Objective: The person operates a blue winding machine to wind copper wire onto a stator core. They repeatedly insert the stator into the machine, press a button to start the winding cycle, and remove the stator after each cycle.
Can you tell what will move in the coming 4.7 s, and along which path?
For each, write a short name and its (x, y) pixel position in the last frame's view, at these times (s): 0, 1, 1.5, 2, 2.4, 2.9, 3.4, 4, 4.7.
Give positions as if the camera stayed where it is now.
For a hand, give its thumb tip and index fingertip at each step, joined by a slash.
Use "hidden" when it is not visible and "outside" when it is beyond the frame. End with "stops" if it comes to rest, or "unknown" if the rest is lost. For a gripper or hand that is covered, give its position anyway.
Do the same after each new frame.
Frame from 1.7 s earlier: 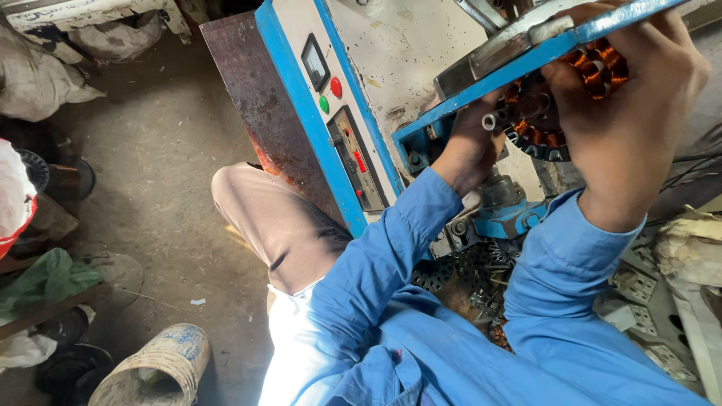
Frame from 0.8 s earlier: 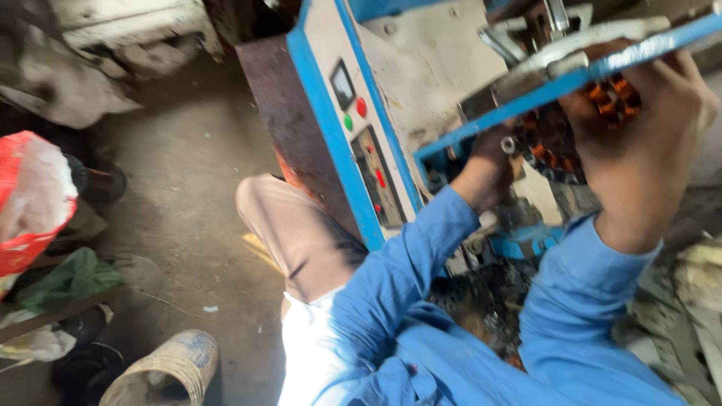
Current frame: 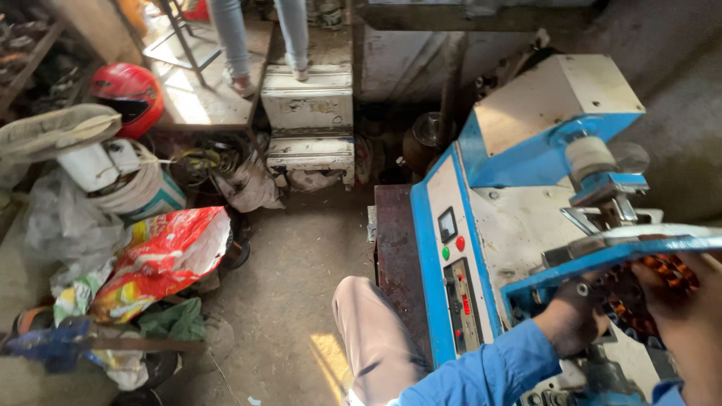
left hand: (610, 266)/(621, 263) (604, 265)/(613, 259) (598, 266)/(604, 261) (602, 270)/(612, 267) (598, 272)/(616, 269) stops
right hand: (636, 269)/(648, 251) (665, 281)/(675, 250) (662, 276)/(670, 250) (657, 275)/(667, 251) (660, 282)/(666, 252) (658, 280)/(662, 252) stops

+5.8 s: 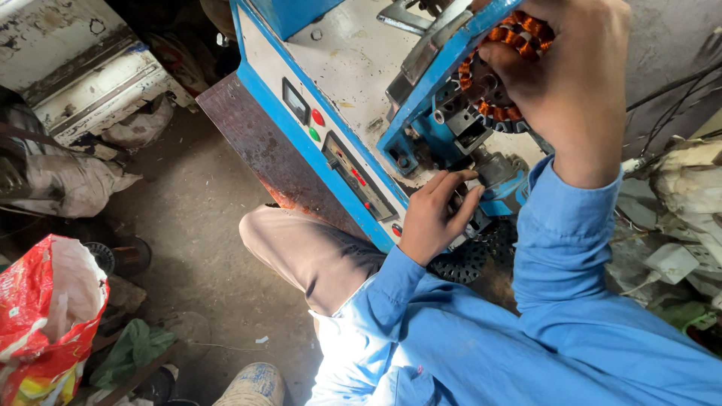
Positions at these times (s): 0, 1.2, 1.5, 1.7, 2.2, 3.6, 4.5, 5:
round stator core with copper windings and shaft: (508, 72) (513, 67) (514, 67) (514, 67) (511, 87) (517, 78) (497, 83) (543, 99)
left hand: (480, 191)/(475, 173) (376, 68)/(372, 61) outside (387, 103)/(383, 96) (427, 128)/(484, 91) (463, 112)/(478, 85) (427, 128)/(455, 126) (333, 138)/(314, 125)
right hand: (499, 54)/(493, 22) (499, 54)/(496, 17) (498, 48)/(495, 8) (504, 51)/(502, 11) (571, 62)/(545, 16) (604, 67)/(561, 46) (511, 66)/(513, 40) (511, 62)/(514, 47)

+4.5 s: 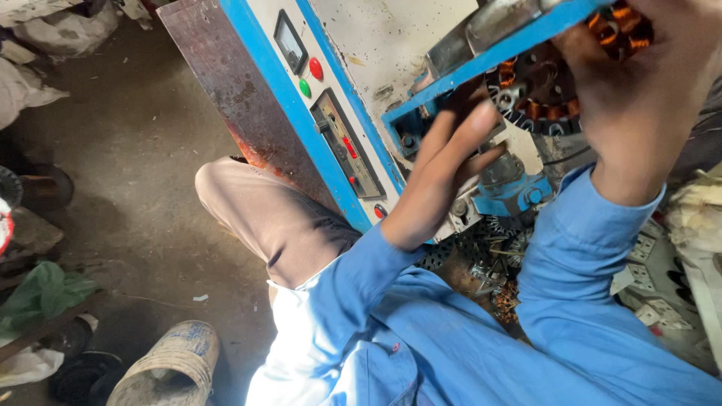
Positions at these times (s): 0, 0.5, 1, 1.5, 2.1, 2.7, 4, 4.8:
round stator core with copper windings and shaft: (564, 68) (599, 98) (572, 65) (561, 64) (548, 63) (551, 68) (564, 61) (564, 64)
left hand: (478, 105)/(497, 110) (340, 99)/(319, 79) (342, 126)/(346, 119) (494, 65)/(504, 42) (503, 52)/(506, 36) (506, 42)/(517, 17) (497, 43)/(511, 28) (498, 46)/(514, 34)
right hand: (587, 50)/(601, 18) (575, 48)/(580, 31) (556, 39)/(563, 5) (580, 43)/outside (555, 42)/(572, 3) (584, 30)/outside (593, 28)/outside (586, 33)/outside

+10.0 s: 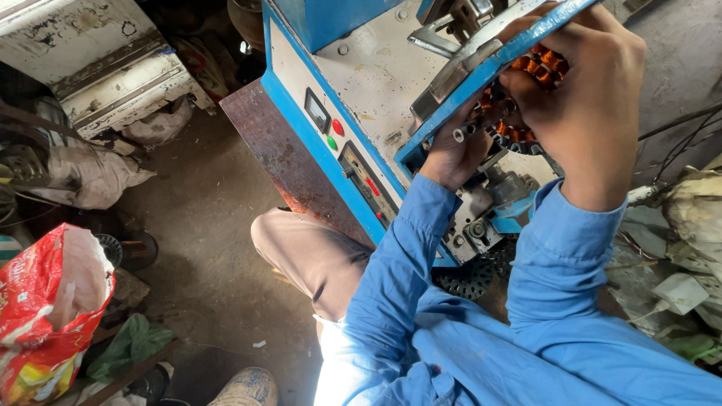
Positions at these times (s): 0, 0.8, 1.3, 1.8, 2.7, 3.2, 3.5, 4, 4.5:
round stator core with copper windings and shaft: (522, 99) (522, 100) (504, 98) (505, 73) (514, 70) (523, 89) (518, 99) (525, 108) (513, 103)
left hand: (474, 92)/(485, 79) (472, 94)/(488, 83) (460, 139)/(473, 134) unknown
right hand: (513, 81)/(513, 44) (515, 80)/(511, 49) (507, 77)/(501, 50) (500, 69)/(492, 50) (501, 58)/(503, 19) (514, 71)/(514, 27) (512, 88)/(513, 49) (519, 99)/(515, 68) (517, 95)/(526, 56)

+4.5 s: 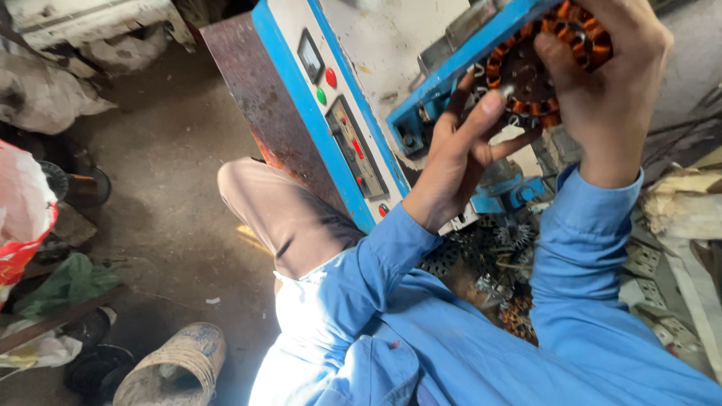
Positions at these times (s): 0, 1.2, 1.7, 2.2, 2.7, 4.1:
left hand: (490, 100)/(485, 65) (335, 101)/(357, 111) (244, 114)/(272, 99) (334, 93)/(323, 74) (350, 98)/(341, 83) (506, 42)/(525, 44)

